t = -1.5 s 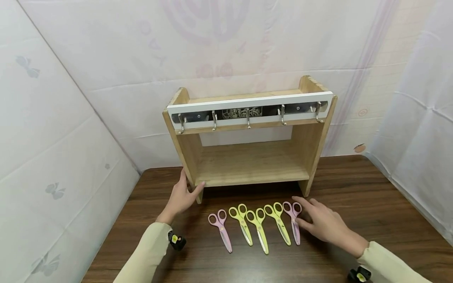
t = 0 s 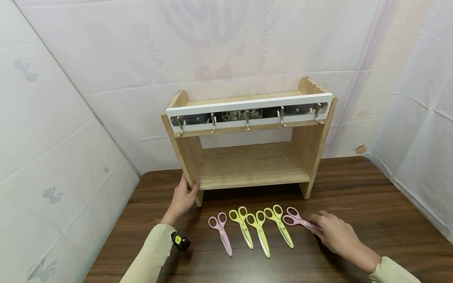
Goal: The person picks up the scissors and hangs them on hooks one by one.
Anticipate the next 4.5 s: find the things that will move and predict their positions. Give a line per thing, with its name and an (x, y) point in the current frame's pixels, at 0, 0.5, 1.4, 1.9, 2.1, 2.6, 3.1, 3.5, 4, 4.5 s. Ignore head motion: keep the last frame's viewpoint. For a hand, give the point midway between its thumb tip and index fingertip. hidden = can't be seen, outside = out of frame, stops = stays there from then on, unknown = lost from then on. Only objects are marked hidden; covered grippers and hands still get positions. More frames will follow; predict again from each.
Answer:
pink scissors: (301, 222) (302, 221) (311, 190) (321, 158) (324, 150) (323, 139) (321, 139) (318, 139) (314, 139) (313, 139)
right hand: (305, 230) (308, 231) (317, 197) (328, 165) (327, 158) (326, 149) (322, 151) (319, 152) (314, 153) (310, 157)

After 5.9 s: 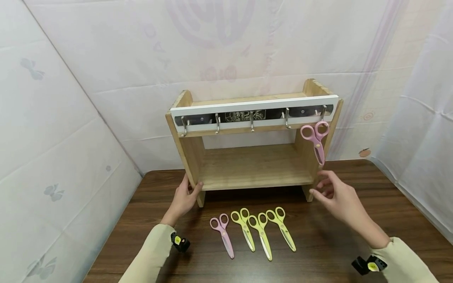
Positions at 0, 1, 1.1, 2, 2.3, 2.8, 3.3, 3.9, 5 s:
yellow scissors: (282, 226) (282, 226) (282, 226) (282, 225) (282, 225) (283, 223) (284, 219) (284, 220) (297, 189)
right hand: (309, 184) (277, 221) (277, 222) (275, 227) (275, 227) (276, 223) (281, 224) (285, 230) (299, 196)

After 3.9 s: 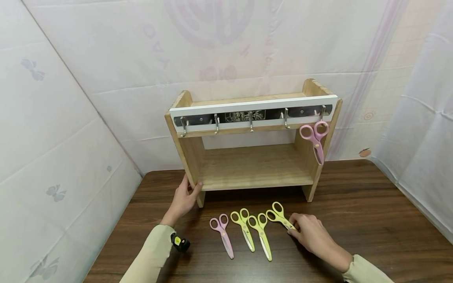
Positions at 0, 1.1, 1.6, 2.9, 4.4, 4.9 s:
yellow scissors: (284, 220) (296, 188) (302, 171) (294, 146) (284, 144) (284, 144)
right hand: (284, 230) (298, 196) (305, 177) (297, 156) (285, 164) (286, 165)

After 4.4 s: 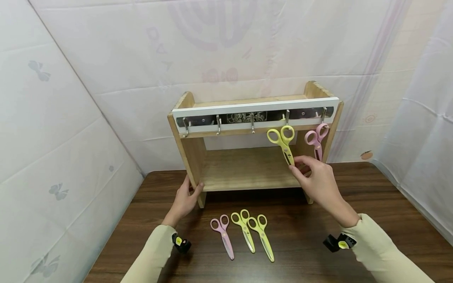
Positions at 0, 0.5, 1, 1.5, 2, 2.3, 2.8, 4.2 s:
yellow scissors: (263, 234) (263, 234) (263, 234) (263, 234) (263, 234) (262, 235) (262, 234) (272, 233)
right hand: (286, 165) (287, 166) (285, 170) (269, 201) (256, 229) (255, 238) (255, 241) (279, 240)

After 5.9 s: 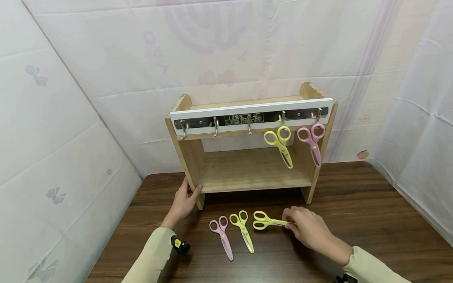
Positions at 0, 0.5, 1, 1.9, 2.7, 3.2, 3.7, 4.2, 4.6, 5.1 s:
yellow scissors: (270, 222) (269, 198) (265, 162) (257, 151) (252, 149) stops
right hand: (281, 227) (280, 202) (275, 171) (263, 165) (256, 167) (251, 167) (251, 168) (251, 169) (251, 177) (241, 210)

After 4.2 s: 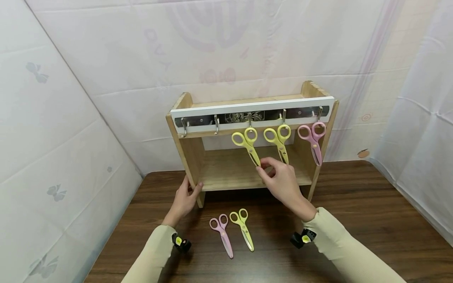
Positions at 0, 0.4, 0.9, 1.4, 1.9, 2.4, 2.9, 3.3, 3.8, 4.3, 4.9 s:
yellow scissors: (243, 226) (243, 226) (243, 226) (243, 226) (243, 227) (243, 227) (247, 225) (256, 223) stops
right hand: (251, 167) (251, 175) (241, 208) (235, 228) (235, 234) (236, 235) (245, 234) (258, 231) stops

